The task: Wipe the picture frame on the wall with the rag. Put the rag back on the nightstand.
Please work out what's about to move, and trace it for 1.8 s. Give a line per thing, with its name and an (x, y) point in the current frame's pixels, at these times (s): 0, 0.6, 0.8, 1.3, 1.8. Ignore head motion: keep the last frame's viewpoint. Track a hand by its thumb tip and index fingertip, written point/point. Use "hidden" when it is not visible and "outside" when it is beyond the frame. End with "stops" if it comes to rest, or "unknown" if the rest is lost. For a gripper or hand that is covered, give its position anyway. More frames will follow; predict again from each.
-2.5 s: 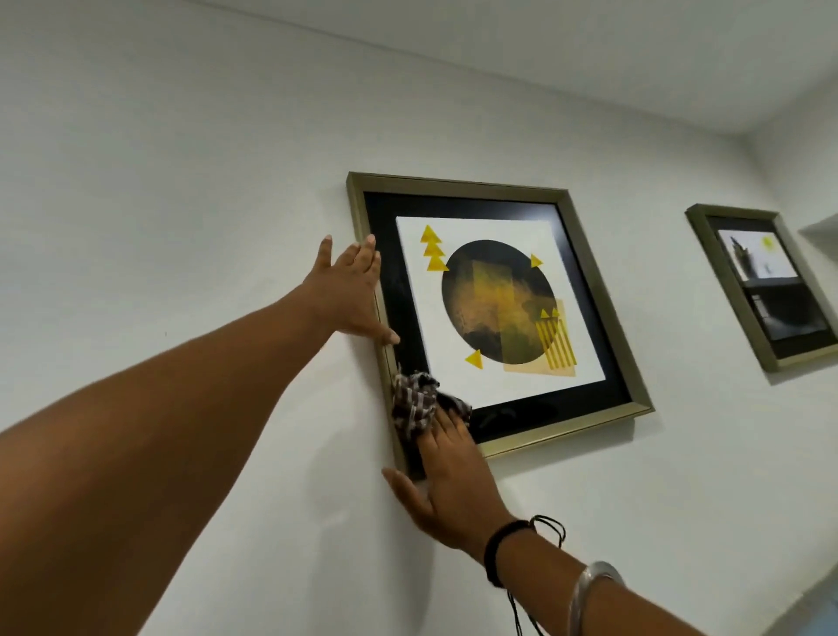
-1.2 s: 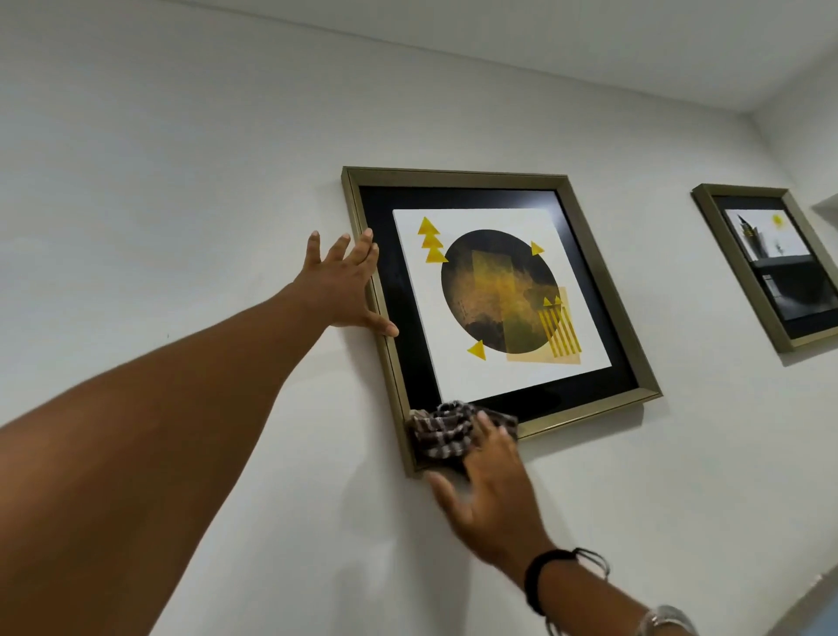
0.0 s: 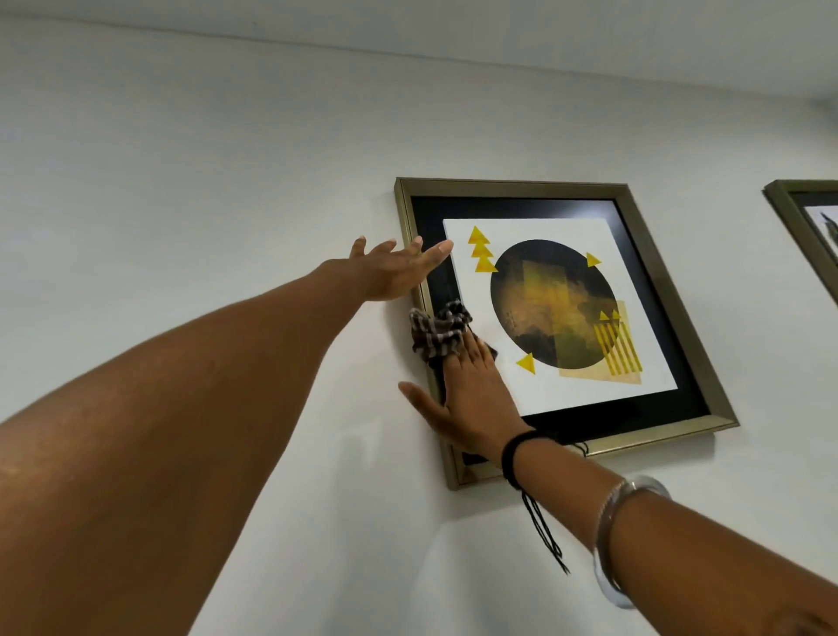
dark checkered rag: (444, 333) (457, 399) (464, 431) outside hidden
left hand: (446, 249)/(432, 237) (453, 267)/(426, 256) (454, 269)/(424, 253) outside/(290, 611) unknown
right hand: (405, 380)/(435, 332) (415, 460)/(438, 397) (443, 485)/(451, 457) outside unknown

